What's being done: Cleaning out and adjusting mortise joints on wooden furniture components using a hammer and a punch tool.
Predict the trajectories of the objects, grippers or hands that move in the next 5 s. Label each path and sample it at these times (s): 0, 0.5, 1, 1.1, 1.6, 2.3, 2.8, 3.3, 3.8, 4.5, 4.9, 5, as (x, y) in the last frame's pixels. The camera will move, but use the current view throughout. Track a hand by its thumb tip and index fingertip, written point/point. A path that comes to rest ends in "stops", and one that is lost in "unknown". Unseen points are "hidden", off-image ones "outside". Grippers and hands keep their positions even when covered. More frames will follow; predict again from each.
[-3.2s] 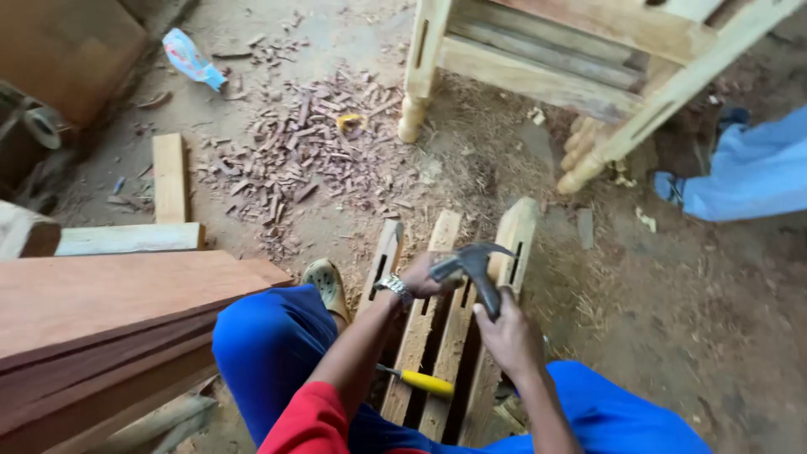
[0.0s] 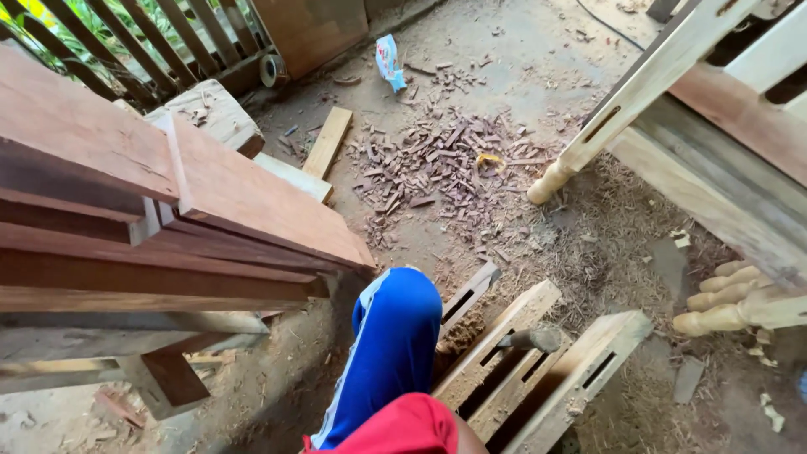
claw hammer with dark handle: hidden hidden outside outside outside outside outside outside outside outside (617, 452) (604, 437)
wooden-handled punch tool: (527, 339) (527, 339) (527, 339) (527, 339) (527, 339) (549, 362) (554, 367) (537, 336) (575, 390) (559, 377) (558, 368) (552, 360)

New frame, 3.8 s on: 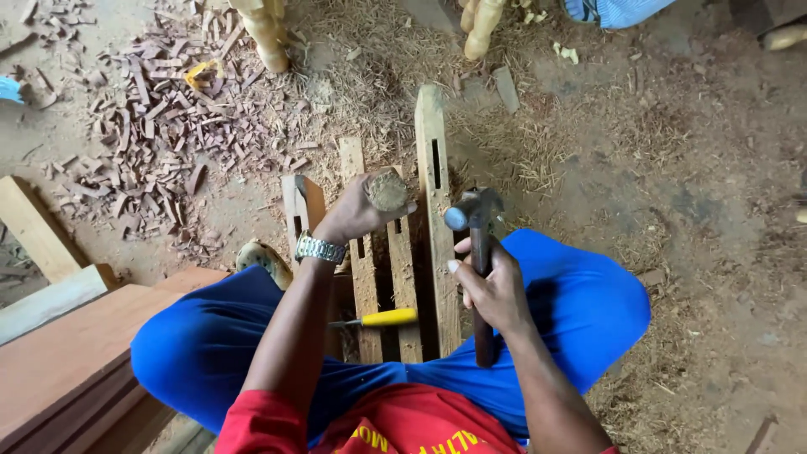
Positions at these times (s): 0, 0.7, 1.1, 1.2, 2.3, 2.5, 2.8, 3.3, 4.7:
claw hammer with dark handle: (479, 248) (466, 241) (423, 213) (414, 209) (380, 231) (386, 218) (390, 219) stops
wooden-handled punch tool: (385, 194) (377, 193) (373, 187) (367, 185) hidden hidden hidden hidden hidden
left hand: (412, 214)/(405, 187) (400, 212)/(392, 184) (397, 206)/(378, 180) (395, 208)/(381, 191) (374, 220)/(371, 198) (374, 214)/(371, 206) (353, 196)/(363, 182) (375, 217)/(376, 201) (380, 215)/(378, 199)
right hand: (454, 264)/(459, 251) (441, 258)/(451, 250) (414, 237)/(435, 223) (411, 234)/(428, 223) (396, 254)/(403, 236) (392, 243)/(405, 219) (393, 240)/(405, 210) (401, 246)/(414, 215) (403, 245)/(413, 230)

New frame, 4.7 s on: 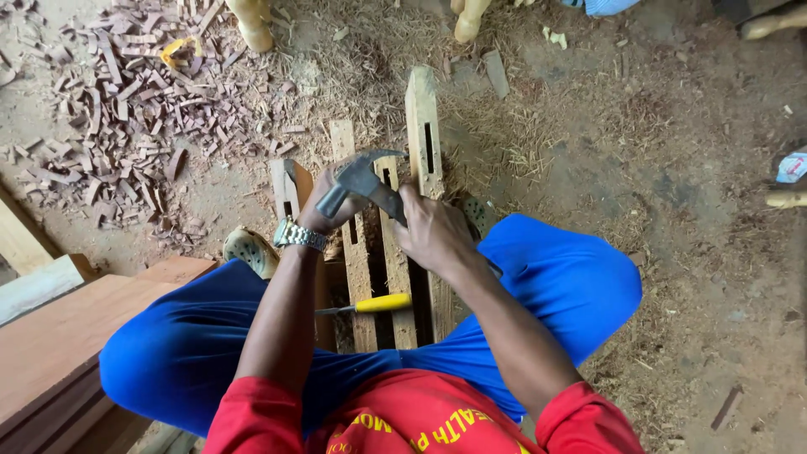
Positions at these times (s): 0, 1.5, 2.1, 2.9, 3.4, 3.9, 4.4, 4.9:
claw hammer with dark handle: (385, 198) (404, 182) (382, 197) (375, 197) (378, 200) (386, 198) (409, 200) (431, 209)
wooden-handled punch tool: hidden hidden hidden hidden hidden hidden (376, 206) (369, 186)
left hand: (372, 192)/(370, 176) (374, 188)/(375, 174) (369, 186)/(367, 174) (359, 185)/(356, 172) (348, 173)/(360, 178) (342, 166)/(361, 174) (376, 200)/(369, 196) (393, 205)/(381, 171)
right hand: (398, 220)/(407, 205) (411, 207)/(420, 180) (392, 222)/(406, 207) (392, 221)/(398, 205) (394, 220)/(401, 208) (395, 221)/(405, 212) (410, 222)/(419, 201) (427, 227)/(436, 210)

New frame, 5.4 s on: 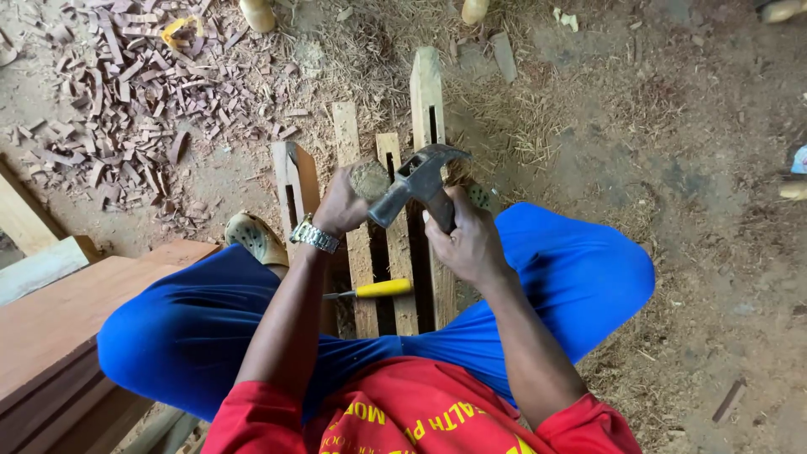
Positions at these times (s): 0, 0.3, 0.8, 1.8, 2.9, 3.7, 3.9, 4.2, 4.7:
claw hammer with dark handle: (435, 199) (427, 198) (398, 202) (384, 204) (375, 207) (404, 191) (381, 196) (394, 197) (405, 196)
wooden-handled punch tool: (368, 182) (369, 181) hidden hidden hidden (351, 173) (349, 175) (346, 177) hidden
left hand: (390, 202)/(382, 163) (393, 198)/(379, 162) (376, 198)/(376, 181) (377, 202)/(373, 182) (371, 203)/(366, 184) (350, 173)/(363, 172) (367, 194)/(369, 169) (367, 190)/(368, 172) (375, 174)/(376, 167)
right hand: (429, 217)/(441, 201) (425, 215)/(433, 202) (405, 226)/(415, 202) (407, 231)/(410, 204) (396, 230)/(402, 211) (392, 202)/(405, 181) (397, 219)/(410, 188) (394, 214)/(404, 199) (410, 220)/(420, 205)

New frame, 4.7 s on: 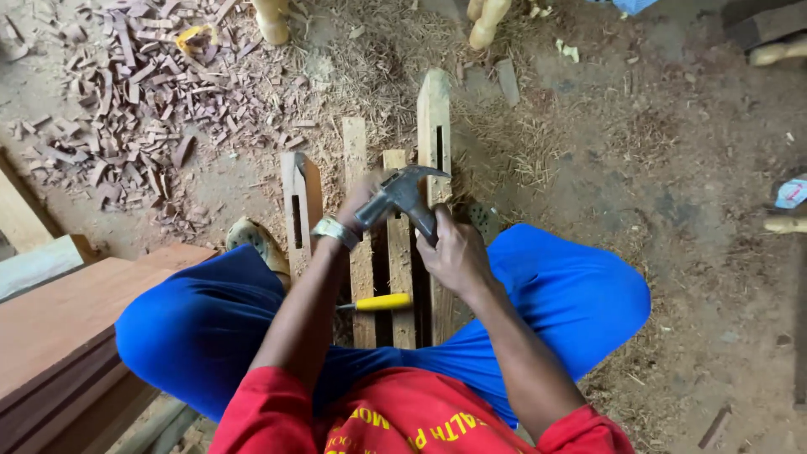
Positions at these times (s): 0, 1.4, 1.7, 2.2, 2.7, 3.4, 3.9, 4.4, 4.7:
claw hammer with dark handle: (417, 211) (441, 213) (444, 213) (440, 218) (412, 224) (399, 229) (395, 232) (402, 220) (432, 213)
wooden-handled punch tool: hidden (383, 195) (381, 197) (382, 200) hidden hidden hidden (360, 194) (403, 230)
left hand: (386, 188)/(388, 181) (406, 219)/(404, 191) (398, 211)/(403, 189) (399, 218)/(401, 190) (403, 220)/(403, 203) (380, 224)/(379, 209) (375, 223)/(377, 212) (380, 203)/(383, 193) (416, 237)/(411, 238)
right hand: (421, 235)/(432, 221) (436, 230)/(449, 218) (438, 230)/(450, 220) (435, 235)/(446, 223) (427, 249)/(436, 233) (414, 256)/(422, 231) (407, 252)/(413, 226) (414, 248)/(427, 232) (431, 253)/(445, 223)

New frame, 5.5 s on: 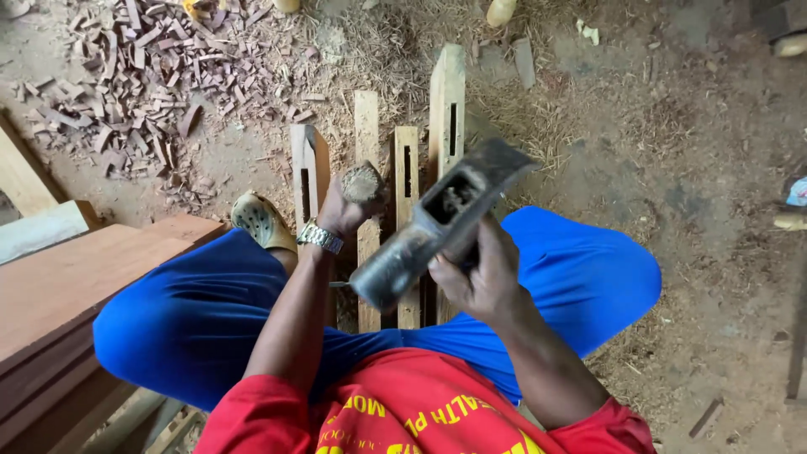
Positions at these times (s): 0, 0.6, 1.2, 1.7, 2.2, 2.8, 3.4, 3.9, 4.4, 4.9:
claw hammer with dark handle: (456, 233) (435, 225) (430, 208) (443, 213) (439, 222) (414, 209) (402, 206) (407, 213) (434, 206) (464, 208)
wooden-handled punch tool: (361, 185) (362, 183) (394, 203) (389, 173) (375, 185) (371, 192) (367, 198) (371, 180) (376, 161) (392, 174)
left hand: (342, 168)/(373, 174) (364, 167)/(376, 167) (399, 180)/(407, 192) (406, 186)/(405, 172) (393, 190)/(393, 174) (379, 188)/(384, 174) (374, 178)/(381, 182) (396, 204)/(394, 186) (387, 168)/(387, 164) (408, 199)/(408, 169)
right hand: (427, 251)/(454, 199) (419, 251)/(451, 193) (426, 242)/(445, 211) (437, 246)/(456, 234) (431, 246)/(454, 234) (421, 246)/(438, 221) (412, 242)/(430, 222) (419, 245)/(434, 230) (422, 241)/(441, 241) (440, 239)/(453, 234)

